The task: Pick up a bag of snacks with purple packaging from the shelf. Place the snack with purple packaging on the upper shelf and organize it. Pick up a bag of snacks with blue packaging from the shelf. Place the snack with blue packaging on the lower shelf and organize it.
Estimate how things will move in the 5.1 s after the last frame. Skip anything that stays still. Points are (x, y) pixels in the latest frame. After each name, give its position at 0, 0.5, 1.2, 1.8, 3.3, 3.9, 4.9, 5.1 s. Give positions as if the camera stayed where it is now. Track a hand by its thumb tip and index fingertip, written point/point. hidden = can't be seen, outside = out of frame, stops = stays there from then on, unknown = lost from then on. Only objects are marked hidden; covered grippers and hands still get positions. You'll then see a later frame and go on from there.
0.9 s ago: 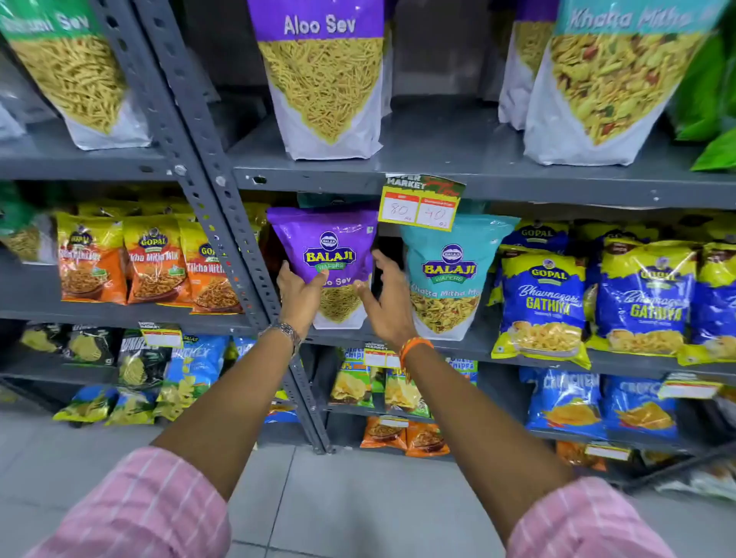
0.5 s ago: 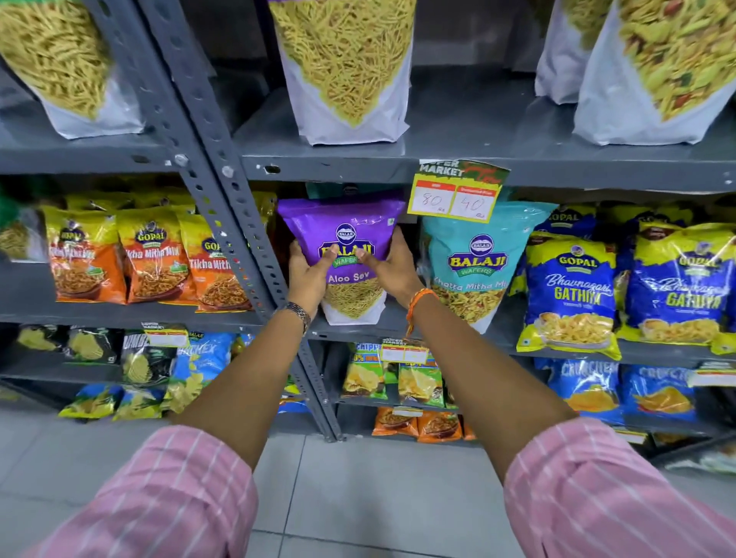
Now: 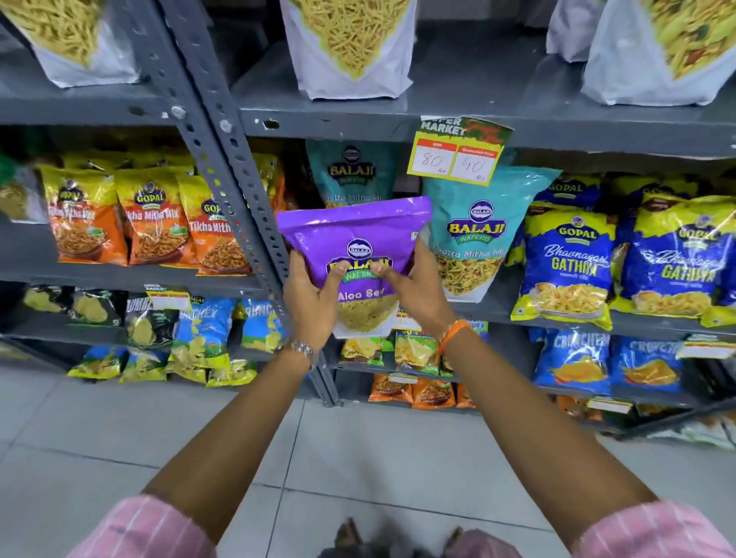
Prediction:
purple Balaji Aloo Sev bag: (359, 269) (472, 135) outside outside stops
teal Balaji Khatta Mitha Mix bag: (667, 44) (667, 44) (667, 44) (667, 44) outside (356, 249) (351, 224) (350, 225)
left hand: (344, 259)/(320, 252) (429, 101)/(381, 73) outside outside (672, 227)/(575, 130) (370, 310)/(328, 279) (346, 274)/(319, 241) (354, 281)/(315, 237)
right hand: (375, 266)/(390, 239) (509, 114)/(550, 53) outside outside outside (376, 245)/(385, 218) (363, 218)/(379, 203) (371, 234)/(390, 216)

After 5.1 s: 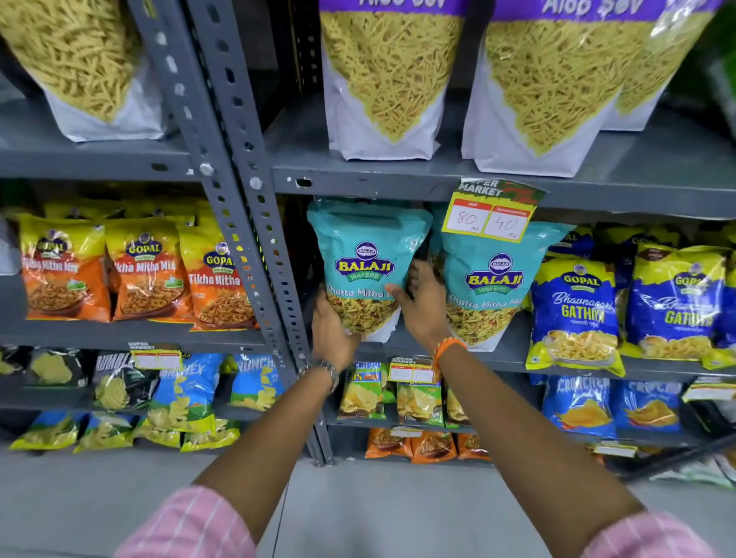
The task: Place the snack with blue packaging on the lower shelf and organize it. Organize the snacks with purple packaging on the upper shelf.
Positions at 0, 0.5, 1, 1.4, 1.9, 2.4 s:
purple Balaji Aloo Sev bag: (550, 71) (550, 71) (536, 21) (533, 28) (658, 26) (652, 29)
left hand: (369, 334)/(327, 289) (423, 308)/(371, 246) (540, 130)/(472, 73) (559, 136)/(495, 82) (711, 130)/(625, 81) (678, 130)/(612, 84)
right hand: (390, 286)/(407, 267) (518, 276)/(535, 255) (619, 38)/outside (609, 40)/(623, 5) outside outside

